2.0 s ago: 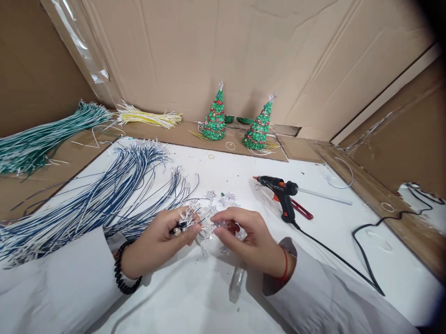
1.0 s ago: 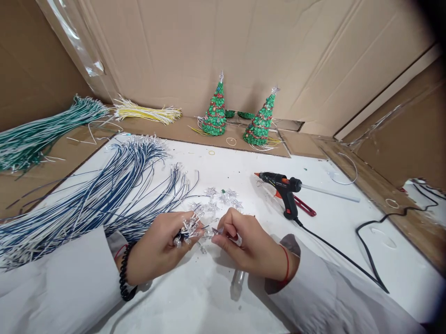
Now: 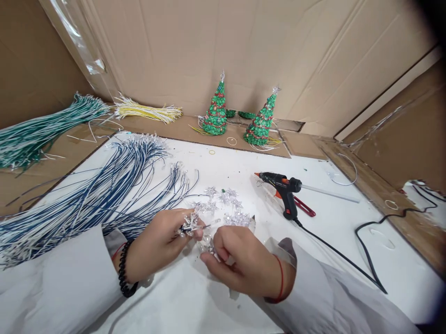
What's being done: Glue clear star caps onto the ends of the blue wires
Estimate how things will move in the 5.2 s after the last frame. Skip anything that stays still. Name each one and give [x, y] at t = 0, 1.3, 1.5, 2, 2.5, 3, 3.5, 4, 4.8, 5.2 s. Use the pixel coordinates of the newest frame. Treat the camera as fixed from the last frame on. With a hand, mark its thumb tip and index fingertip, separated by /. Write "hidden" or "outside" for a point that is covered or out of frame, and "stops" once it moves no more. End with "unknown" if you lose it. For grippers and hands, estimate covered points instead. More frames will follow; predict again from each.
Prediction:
bundle of blue wires with white ends: [190, 225] [165, 201] [182, 213] [188, 219] [186, 214] [185, 215] [188, 219] [188, 221] [187, 218] [186, 218]
black and orange hot glue gun: [279, 185] [279, 185] [279, 185] [279, 185] [279, 185] [276, 179] [262, 216] [260, 219] [264, 221] [270, 205]
clear plastic star cap: [208, 246] [227, 245] stops
clear plastic star cap: hidden [233, 216] [223, 218] [207, 222] [203, 215] [201, 218] [204, 221] [204, 224] [204, 218] [203, 217]
left hand: [199, 225]/[199, 234] [187, 202]/[184, 206] [198, 216]/[197, 222] [205, 227]/[209, 228] [201, 219]/[200, 223] [201, 221]/[200, 229] [204, 225]/[201, 232] [206, 227]/[203, 235] [206, 224]/[204, 232] [206, 223]/[201, 231]
right hand: [210, 255]/[229, 256] [228, 220]/[221, 215] [216, 226]/[213, 213] [203, 222]/[209, 217] [291, 218]/[309, 221] [269, 189]/[265, 190] [251, 226]/[253, 226] [254, 229]/[259, 232] [255, 222]/[259, 227] [259, 206]/[261, 209]

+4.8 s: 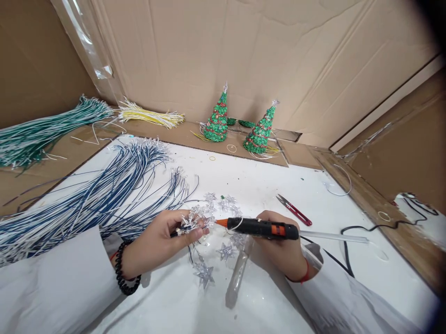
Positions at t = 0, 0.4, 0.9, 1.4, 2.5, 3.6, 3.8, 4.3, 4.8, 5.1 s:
bundle of blue wires with white ends: [188, 224] [187, 223] [185, 223] [182, 220] [176, 229] [179, 246] [180, 247] [180, 248] [180, 248] [182, 242]
black and orange hot glue gun: [263, 228] [269, 213] [275, 192] stops
clear plastic star cap: [205, 224] [204, 223] [202, 223] [202, 219] [225, 227] [219, 239] [219, 239] [218, 241] [218, 241] [218, 237]
left hand: [206, 230]/[205, 238] [206, 229]/[201, 237] [203, 230]/[199, 236] [199, 228]/[196, 233] [202, 234]/[201, 246] [205, 240]/[194, 256] [205, 241]/[189, 259] [205, 241]/[185, 260] [205, 242]/[185, 261] [206, 239]/[197, 255]
right hand: [254, 229]/[258, 234] [258, 213]/[260, 217] [270, 200]/[275, 196] [228, 234]/[217, 208] [228, 228]/[219, 231] [218, 241]/[214, 245] [218, 243]/[214, 246] stops

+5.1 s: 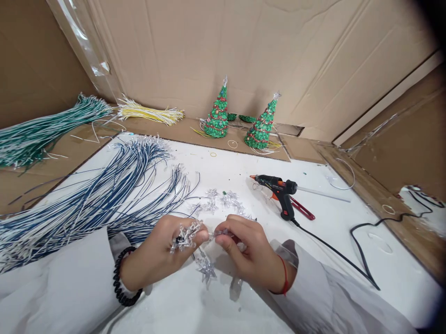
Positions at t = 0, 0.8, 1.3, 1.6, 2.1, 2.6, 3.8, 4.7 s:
bundle of blue wires with white ends: [185, 238] [186, 226] [165, 208] [166, 207] [175, 211] [179, 214] [180, 216] [179, 218]
black and orange hot glue gun: [277, 186] [277, 186] [277, 186] [277, 186] [277, 186] [277, 186] [274, 186] [257, 206]
clear plastic star cap: [221, 232] [222, 257] [222, 257] [222, 257] hidden hidden hidden hidden
clear plastic star cap: hidden hidden hidden [201, 213] [209, 209] [221, 199] [200, 211] [203, 215]
left hand: [209, 234]/[200, 250] [205, 224]/[198, 237] [186, 201]/[184, 218] [187, 203]/[181, 221] [197, 208]/[195, 217] [201, 213]/[202, 221] [201, 215]/[200, 227] [200, 218]/[202, 230]
right hand: [221, 239]/[218, 243] [235, 215]/[234, 215] [201, 214]/[193, 202] [200, 216]/[197, 214] [202, 213]/[207, 207] [214, 202]/[213, 192] [272, 199]/[273, 201] [245, 218]/[241, 211]

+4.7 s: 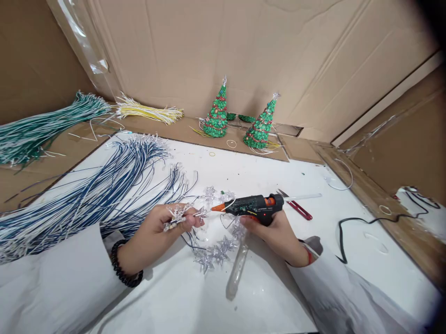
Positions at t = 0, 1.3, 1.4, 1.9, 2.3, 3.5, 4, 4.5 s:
bundle of blue wires with white ends: [176, 218] [176, 216] [176, 217] [175, 217] [174, 218] [175, 226] [175, 230] [174, 234]
black and orange hot glue gun: [254, 206] [253, 211] [253, 211] [270, 189] stops
clear plastic star cap: [200, 214] [201, 215] [201, 214] [201, 213] [201, 214] [208, 223] [212, 224] [209, 231]
left hand: [197, 218]/[199, 230] [197, 219]/[201, 228] [197, 218]/[202, 227] [197, 219]/[197, 229] [196, 219]/[198, 228] [202, 228]/[196, 244] [198, 229]/[199, 245] [200, 232]/[200, 248]
right hand: [242, 218]/[238, 211] [242, 220]/[239, 214] [242, 220]/[240, 215] [260, 195]/[259, 193] [266, 193]/[278, 185] [213, 223]/[215, 220] [216, 219]/[210, 219] [215, 222]/[207, 227]

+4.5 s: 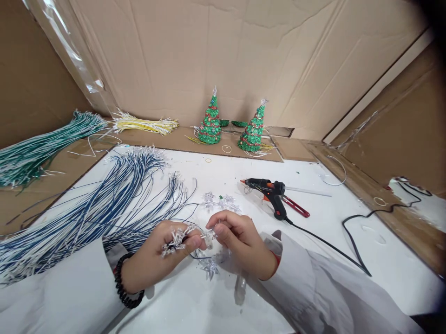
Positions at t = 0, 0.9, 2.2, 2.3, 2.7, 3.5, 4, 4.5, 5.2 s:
bundle of blue wires with white ends: [176, 241] [178, 242] [179, 244] [179, 244] [160, 223] [178, 235] [180, 238] [177, 228] [178, 225]
clear plastic star cap: [210, 236] [207, 240] [208, 241] [208, 241] [211, 249] hidden hidden hidden hidden
clear plastic star cap: hidden hidden hidden hidden hidden hidden hidden [226, 212] [202, 222]
left hand: [202, 237]/[203, 254] [203, 239]/[191, 257] [204, 240]/[190, 260] [205, 239]/[194, 261] [182, 215]/[193, 219] [200, 229]/[198, 246] [202, 232]/[194, 243] [199, 221]/[194, 236] [201, 223]/[201, 229]
right hand: [215, 227]/[208, 232] [210, 234]/[206, 241] [209, 233]/[205, 242] [210, 231]/[205, 240] [211, 239]/[207, 249] [208, 233]/[201, 230] [251, 225]/[247, 219] [232, 216]/[229, 218] [218, 237]/[223, 238]

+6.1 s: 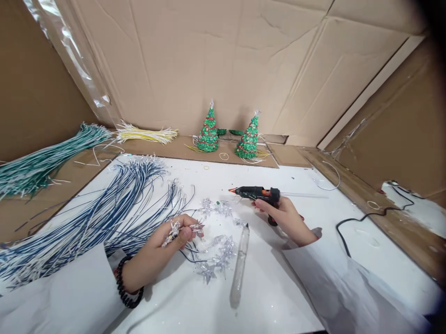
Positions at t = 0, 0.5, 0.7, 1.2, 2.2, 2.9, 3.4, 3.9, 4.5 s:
bundle of blue wires with white ends: [173, 231] [175, 236] [176, 238] [179, 243] [179, 240] [176, 236] stops
black and orange hot glue gun: [259, 195] [243, 216] [241, 217] [243, 223] [245, 225] [250, 223] [264, 197] stops
clear plastic star cap: [197, 229] [199, 234] [198, 236] [200, 242] [201, 238] stops
left hand: [193, 227]/[197, 232] [196, 232]/[196, 244] [197, 235]/[199, 245] [201, 240]/[198, 253] [199, 236]/[198, 248] [199, 234]/[198, 244] [200, 237]/[193, 253] [199, 236]/[196, 249] [199, 235]/[194, 248]
right hand: [255, 200]/[254, 207] [245, 222]/[249, 241] [247, 226]/[249, 241] [233, 245]/[228, 231] [235, 237]/[234, 232] [245, 227]/[248, 230] [257, 199]/[257, 197] [257, 266]/[271, 270] [202, 238]/[192, 228]

